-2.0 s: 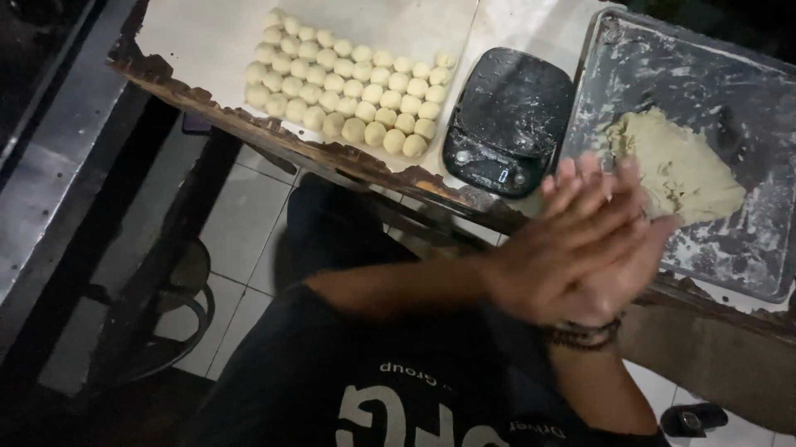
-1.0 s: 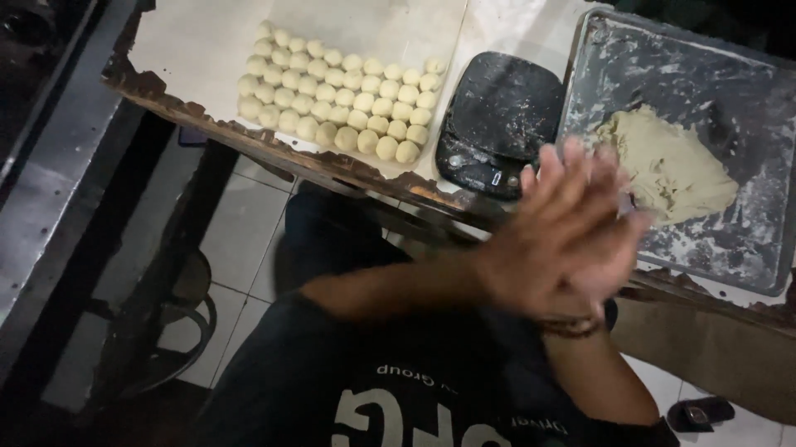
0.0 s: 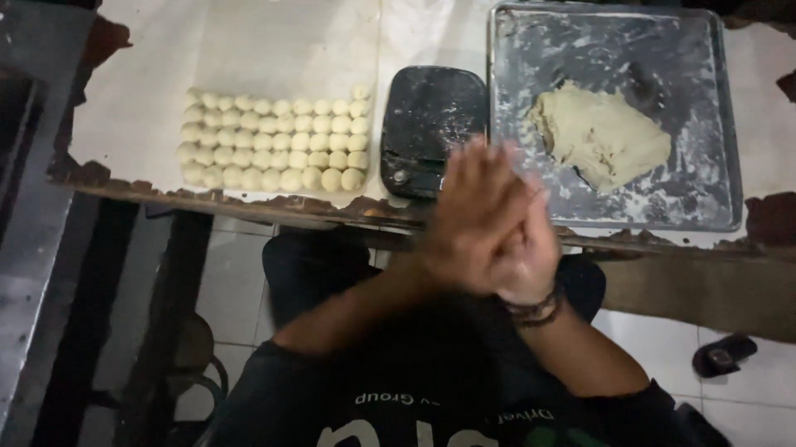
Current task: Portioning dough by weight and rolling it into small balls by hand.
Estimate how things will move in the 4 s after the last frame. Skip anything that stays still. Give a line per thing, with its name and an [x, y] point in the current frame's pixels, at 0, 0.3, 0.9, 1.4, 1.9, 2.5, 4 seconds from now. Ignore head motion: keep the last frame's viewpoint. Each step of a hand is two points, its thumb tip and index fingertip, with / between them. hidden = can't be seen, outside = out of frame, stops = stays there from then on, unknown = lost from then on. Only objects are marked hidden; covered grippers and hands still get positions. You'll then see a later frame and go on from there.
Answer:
left hand: [531, 255]/[526, 182] [519, 254]/[519, 157] [521, 263]/[529, 164] [535, 290]/[547, 189] [517, 256]/[514, 156] [466, 184]/[441, 123] [349, 91]/[352, 77]
right hand: [532, 200]/[488, 170] [538, 195]/[497, 180] [512, 232]/[475, 207] [558, 168]/[489, 153] [524, 272]/[520, 195] [451, 217]/[438, 215] [520, 191]/[527, 188]

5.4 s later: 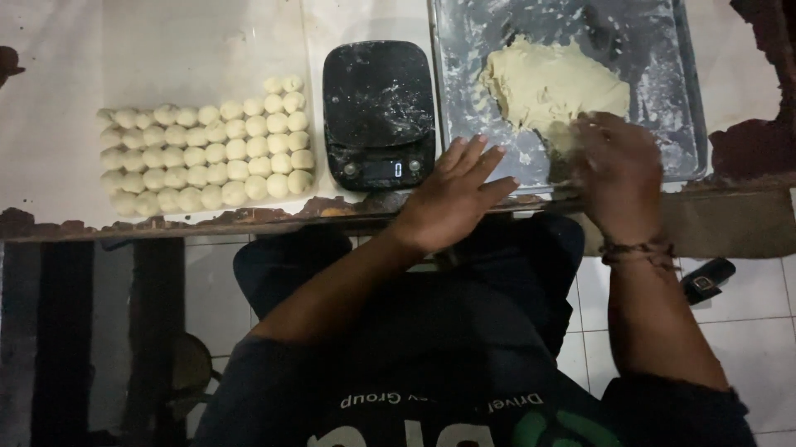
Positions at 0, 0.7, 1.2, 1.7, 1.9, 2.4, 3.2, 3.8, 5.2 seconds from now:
small dough portion: hidden [589, 162] [648, 170] [613, 150] [611, 148] [612, 148] hidden hidden [379, 105]
left hand: [490, 196]/[513, 184] [486, 202]/[509, 182] [488, 202]/[512, 181] [496, 205]/[517, 179] [494, 206]/[517, 179] [499, 205]/[514, 177] [500, 206]/[508, 186] [370, 161]/[360, 156] [344, 156]/[338, 142]
right hand: [579, 149]/[574, 124] [589, 171]/[594, 167] [644, 167]/[660, 173] [644, 164]/[633, 135] [627, 155]/[631, 148] [614, 160]/[634, 164] [651, 160]/[642, 139] [525, 120]/[528, 112] [546, 137]/[544, 126]

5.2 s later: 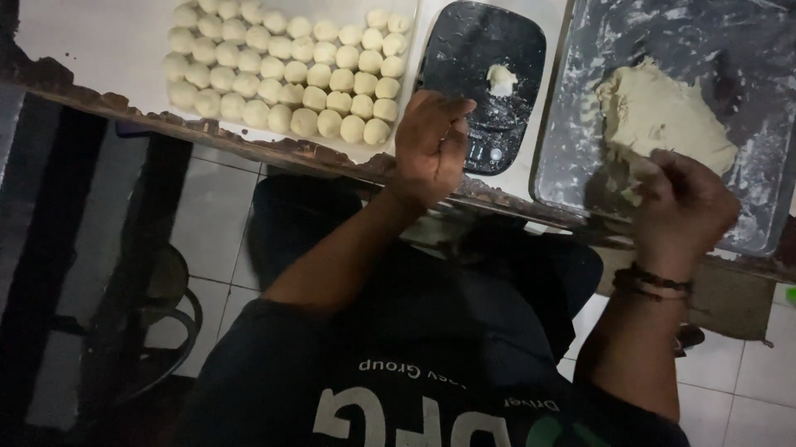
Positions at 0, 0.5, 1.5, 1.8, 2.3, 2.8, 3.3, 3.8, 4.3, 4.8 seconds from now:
small dough portion: [501, 81] [501, 81] [501, 81] [501, 81] [501, 81] [501, 81] [501, 81] [501, 81] [495, 120] [526, 175]
tiny dough scrap: hidden hidden hidden [548, 81] [505, 78] hidden hidden hidden hidden hidden
left hand: [459, 123]/[471, 106] [462, 119]/[481, 108] [467, 123]/[485, 109] [462, 125]/[478, 111] [463, 124]/[475, 109] [459, 122]/[479, 110] [458, 122]/[480, 107] [459, 127]/[474, 110] [475, 125]/[484, 107] [518, 185]/[524, 158]
right hand: [649, 168]/[653, 157] [705, 188]/[697, 185] outside [561, 87]/[549, 72] [511, 75]/[518, 74] [542, 159]/[553, 157] [524, 172]/[539, 177] [532, 75]/[529, 60] [489, 123]/[498, 104] [523, 193]/[529, 174]

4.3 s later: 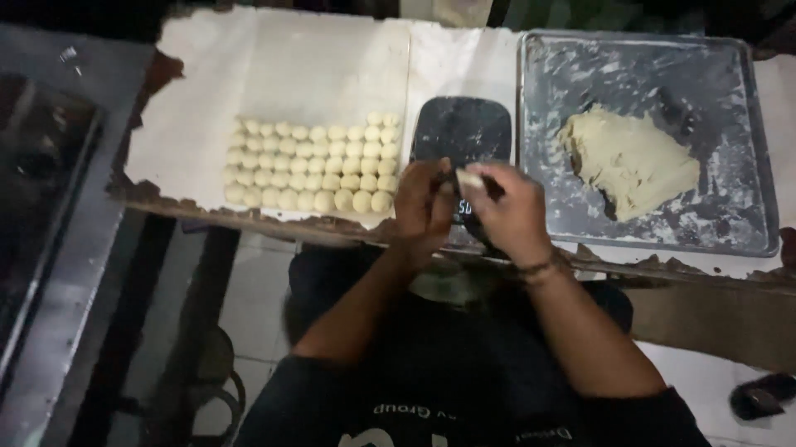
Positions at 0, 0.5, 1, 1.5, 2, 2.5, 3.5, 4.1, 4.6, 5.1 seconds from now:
small dough portion: [469, 180] [500, 219] [512, 220] [497, 203] [524, 219] hidden hidden hidden hidden hidden
left hand: [445, 185]/[451, 172] [497, 228]/[498, 206] [506, 226]/[506, 213] [495, 210]/[483, 197] [514, 223]/[521, 209] [491, 197]/[513, 187] [544, 300]/[568, 209] [573, 346]/[597, 238] [539, 307]/[557, 200] [601, 352]/[635, 256]
right hand: [465, 182]/[470, 168] [502, 234]/[504, 218] [514, 227]/[519, 219] [517, 252]/[507, 233] [524, 219]/[539, 211] [499, 247]/[499, 225] [507, 273]/[509, 226] [516, 278]/[508, 249] [478, 284]/[468, 259] [536, 252]/[501, 246]

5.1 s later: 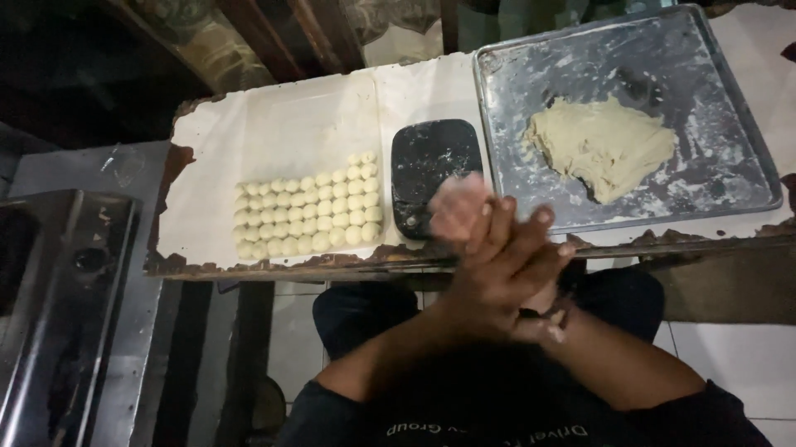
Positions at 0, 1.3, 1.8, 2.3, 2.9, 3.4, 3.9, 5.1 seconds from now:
left hand: [560, 337]/[565, 239] [532, 275]/[517, 197] [508, 276]/[485, 193] [533, 299]/[525, 208] [513, 272]/[493, 185] [533, 317]/[519, 219] [502, 272]/[479, 199] [515, 288]/[498, 207]
right hand: [521, 251]/[486, 251] [476, 260]/[474, 232] [491, 241]/[479, 225] [521, 230]/[500, 221] [513, 233]/[483, 245] [488, 234]/[452, 233] [496, 262]/[476, 259] [467, 284]/[457, 241]

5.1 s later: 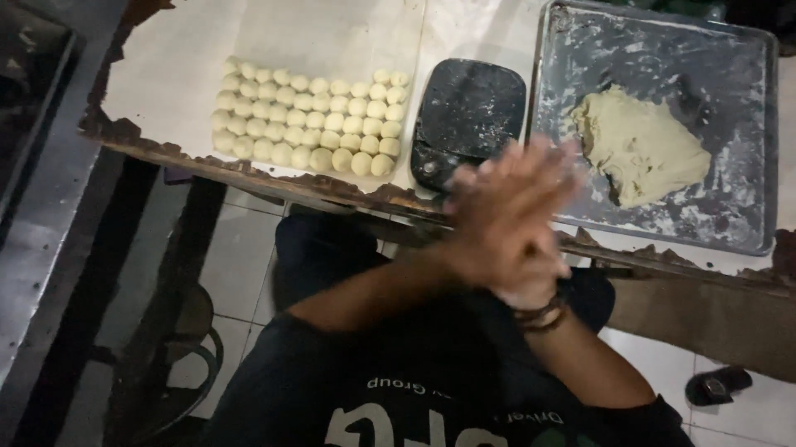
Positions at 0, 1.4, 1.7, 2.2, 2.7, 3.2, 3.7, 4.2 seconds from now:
small dough portion: hidden [527, 189] [527, 190] [526, 187] [529, 194] [512, 192] [517, 206] [525, 205]
left hand: [564, 271]/[581, 179] [519, 192]/[528, 175] [521, 192]/[530, 170] [522, 193]/[527, 178] [517, 189]/[520, 181] [517, 213]/[524, 185] [510, 222]/[519, 195] [506, 188]/[520, 178]
right hand: [507, 253]/[510, 203] [538, 198]/[549, 181] [537, 193]/[548, 180] [531, 197]/[547, 185] [541, 205]/[550, 190] [540, 197]/[543, 191] [531, 215]/[541, 201] [532, 223]/[545, 204]

